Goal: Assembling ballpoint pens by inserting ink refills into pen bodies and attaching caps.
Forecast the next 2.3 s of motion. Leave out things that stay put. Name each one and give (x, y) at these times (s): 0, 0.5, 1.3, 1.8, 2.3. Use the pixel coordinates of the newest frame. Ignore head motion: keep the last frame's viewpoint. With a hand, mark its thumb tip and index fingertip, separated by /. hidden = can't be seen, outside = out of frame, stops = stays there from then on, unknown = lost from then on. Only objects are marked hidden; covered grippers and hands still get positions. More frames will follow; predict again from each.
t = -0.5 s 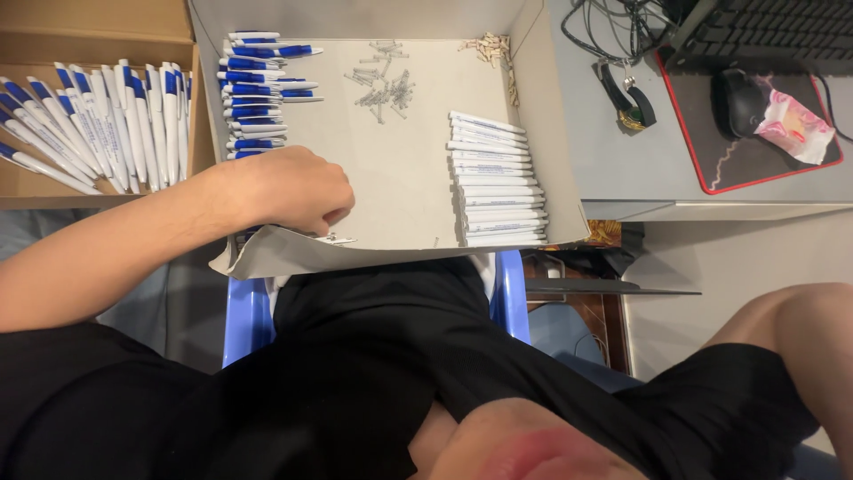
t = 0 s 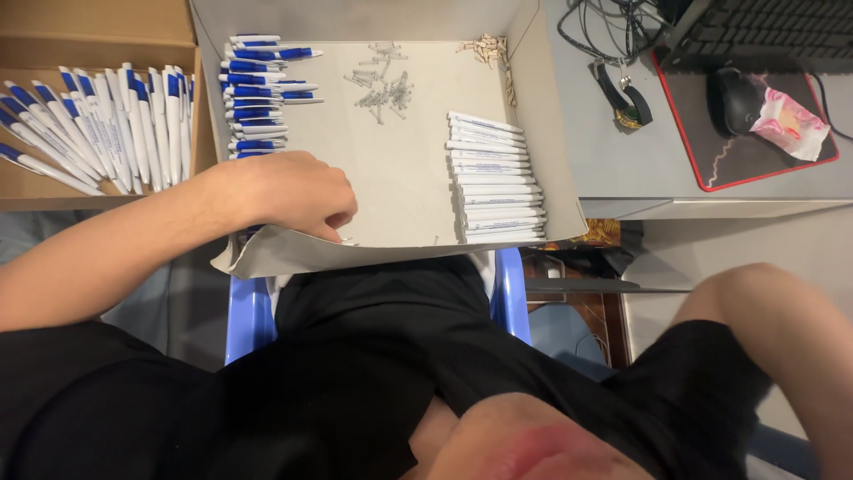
left hand: (329, 244)/(316, 230) (317, 234)/(313, 234) (343, 226)/(333, 224) (423, 168)/(422, 167) (447, 146)/(445, 145)

